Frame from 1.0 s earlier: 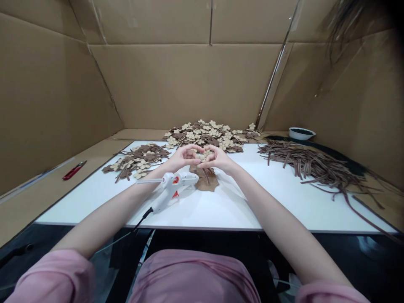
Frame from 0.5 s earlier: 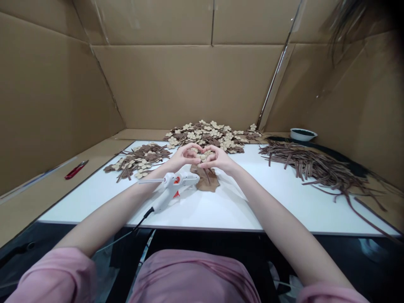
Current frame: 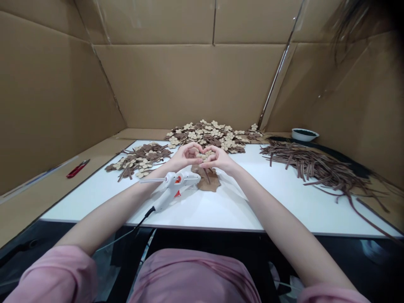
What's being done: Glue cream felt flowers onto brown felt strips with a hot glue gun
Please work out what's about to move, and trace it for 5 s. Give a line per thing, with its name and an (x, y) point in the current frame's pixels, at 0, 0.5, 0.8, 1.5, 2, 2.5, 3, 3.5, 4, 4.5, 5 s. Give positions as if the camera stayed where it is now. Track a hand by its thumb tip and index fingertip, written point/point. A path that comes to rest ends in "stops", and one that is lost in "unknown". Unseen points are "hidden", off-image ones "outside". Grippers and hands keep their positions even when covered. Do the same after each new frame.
cream felt flower with brown strip attached: (203, 157) (203, 157) (198, 155) (142, 146) hidden hidden hidden hidden hidden hidden hidden
cream felt flower: (210, 156) (209, 156) (209, 156) (210, 152) (220, 153) (232, 169) stops
brown felt strip: hidden hidden hidden hidden hidden hidden hidden (235, 146) (207, 156) (199, 148) (190, 150)
thin brown felt strip: hidden hidden hidden hidden hidden hidden hidden hidden (214, 160) (216, 153) (244, 144)
left hand: (204, 162)/(202, 153) (202, 160)/(202, 152) (197, 156)/(196, 150) (151, 143)/(146, 140) (192, 158)/(194, 156) (194, 161)/(196, 158) (195, 159)/(197, 156) (194, 156)/(196, 155) (201, 152)/(202, 151) (199, 146)/(195, 148) (183, 135)/(182, 137)
right hand: (201, 167)/(204, 154) (201, 167)/(204, 154) (201, 166)/(204, 155) (205, 158)/(211, 155) (219, 157)/(218, 154) (253, 160)/(257, 155) (250, 158)/(248, 155) (229, 148)/(231, 144) (202, 155)/(206, 151) (209, 158)/(209, 153) (241, 148)/(237, 141)

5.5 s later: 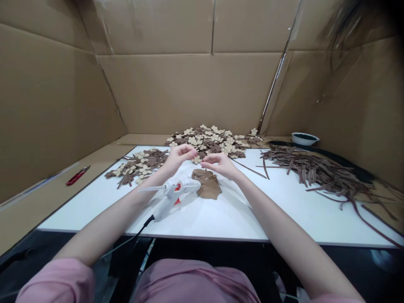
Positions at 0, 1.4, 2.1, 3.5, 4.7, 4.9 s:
left hand: (196, 152)/(195, 154) (201, 157)/(202, 160) (204, 164)/(203, 160) (201, 162)/(200, 158) (199, 162)/(197, 156) (199, 161)/(196, 156)
right hand: (201, 164)/(202, 167) (204, 163)/(207, 161) (202, 170)/(209, 163) (202, 171)/(207, 166) (204, 175)/(206, 168) (205, 176)/(206, 169)

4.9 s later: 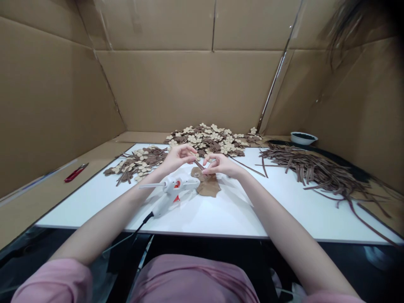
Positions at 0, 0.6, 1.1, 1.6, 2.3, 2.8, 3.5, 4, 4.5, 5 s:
cream felt flower: hidden (232, 174) (234, 177) (219, 156) (206, 158) stops
right hand: (204, 174)/(206, 167) (213, 159)/(217, 160) (229, 178)/(229, 170) (212, 156)/(216, 157) (200, 161)/(200, 155) (201, 160)/(200, 157) (199, 165)/(200, 158) (199, 165)/(201, 158) (201, 165)/(202, 155) (201, 166)/(202, 155)

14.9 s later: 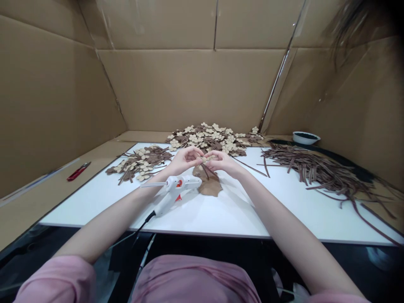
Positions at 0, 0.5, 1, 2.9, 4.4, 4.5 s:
cream felt flower: (206, 159) (206, 159) (206, 158) (210, 157) (210, 178) (210, 179)
brown felt strip: (206, 170) (208, 172) (208, 172) (211, 167) (220, 186) (220, 185)
white hot glue gun: (175, 189) (175, 189) (175, 189) (174, 188) (167, 187) (164, 186)
left hand: (204, 162)/(203, 156) (205, 161)/(203, 156) (205, 162)/(203, 156) (177, 204)/(177, 196) (175, 199)/(174, 201) (173, 197)/(172, 200)
right hand: (206, 165)/(205, 159) (202, 168)/(204, 158) (203, 168)/(205, 157) (204, 164)/(208, 159) (217, 185)/(214, 180) (216, 185)/(213, 180)

